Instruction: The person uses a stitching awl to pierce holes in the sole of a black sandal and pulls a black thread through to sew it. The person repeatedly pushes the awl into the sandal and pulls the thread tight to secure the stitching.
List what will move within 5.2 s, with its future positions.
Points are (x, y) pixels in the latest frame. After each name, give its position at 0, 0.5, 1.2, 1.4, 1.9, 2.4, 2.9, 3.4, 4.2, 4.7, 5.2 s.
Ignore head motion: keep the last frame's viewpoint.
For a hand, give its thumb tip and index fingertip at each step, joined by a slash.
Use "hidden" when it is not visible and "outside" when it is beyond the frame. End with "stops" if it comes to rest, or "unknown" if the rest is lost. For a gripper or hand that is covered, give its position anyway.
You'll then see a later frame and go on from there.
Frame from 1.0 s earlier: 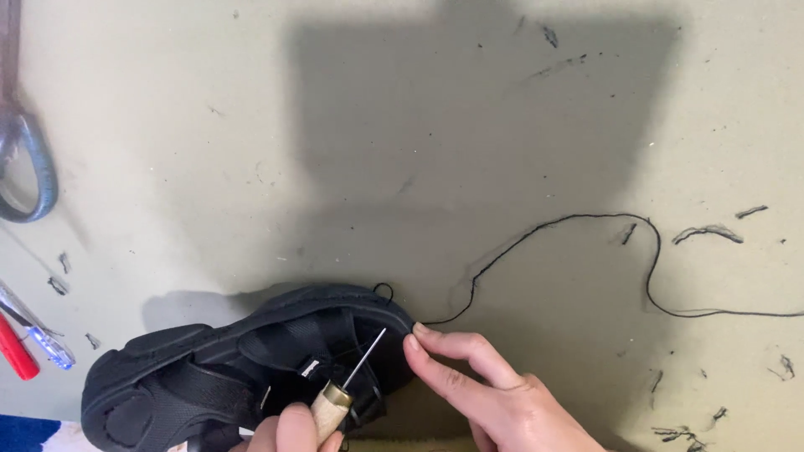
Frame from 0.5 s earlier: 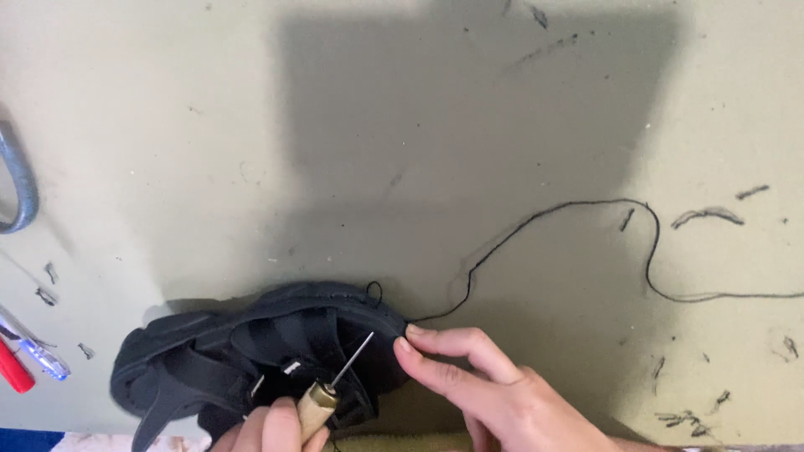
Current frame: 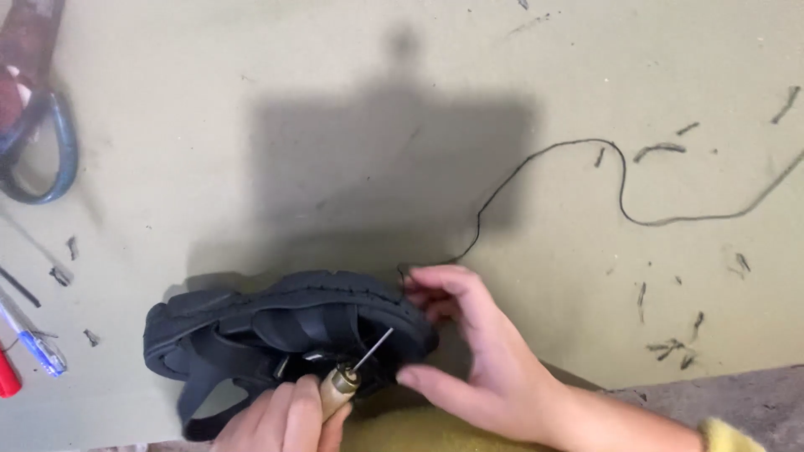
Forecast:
black sandal: (289, 336) (274, 359) (276, 350) (280, 356) (284, 353) (286, 342) (292, 338) (303, 326) (302, 327) (294, 318) (298, 320)
wooden-handled stitching awl: (343, 379) (354, 385) (357, 377) (352, 380) (353, 364) (352, 373) (369, 363) (374, 349) (365, 358) (373, 357) (372, 354)
left hand: (342, 395)/(310, 381) (326, 423)/(347, 414) (354, 425)/(322, 383) (352, 415)/(315, 384) (337, 408)/(323, 369) (338, 411)/(321, 372) (346, 404)/(352, 381) (350, 391)/(345, 351) (325, 393)/(343, 356) (361, 387)/(340, 368) (352, 400)/(338, 354)
right hand: (405, 374)/(416, 278) (365, 364)/(351, 286) (369, 355)/(356, 299) (370, 362)/(357, 304) (379, 368)/(366, 315) (399, 376)/(361, 288) (412, 360)/(382, 308) (424, 361)/(382, 276) (413, 361)/(374, 273) (412, 357)/(382, 292) (415, 355)/(383, 286)

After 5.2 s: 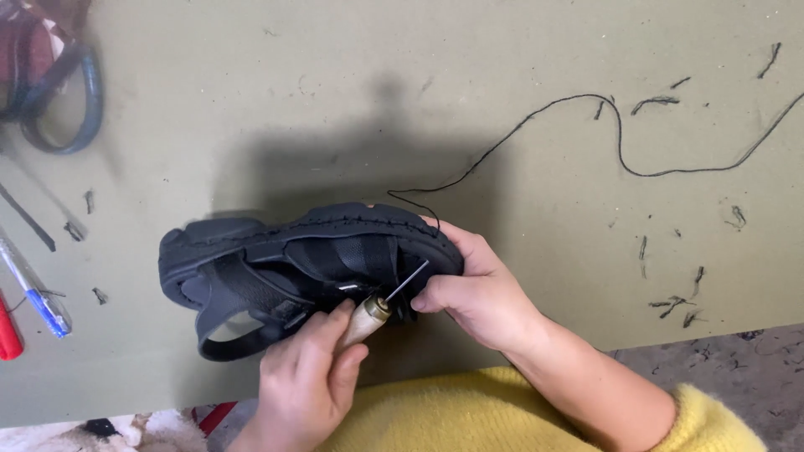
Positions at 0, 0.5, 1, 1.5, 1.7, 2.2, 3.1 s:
black sandal: (306, 266) (311, 258) (312, 250) (312, 255) (314, 254) (325, 246) (327, 244)
wooden-handled stitching awl: (376, 309) (385, 300) (391, 297) (398, 295) (398, 289) (415, 278) (428, 262)
left hand: (356, 352)/(343, 308) (380, 338)/(353, 306) (387, 327)/(363, 309) (394, 332)/(368, 300) (387, 328)/(371, 293) (408, 314)/(386, 275) (417, 293)/(396, 263)
right hand: (418, 303)/(388, 238) (421, 299)/(397, 240) (424, 292)/(403, 235) (430, 286)/(420, 254) (432, 286)/(436, 259) (437, 282)/(446, 255) (442, 280)/(444, 256)

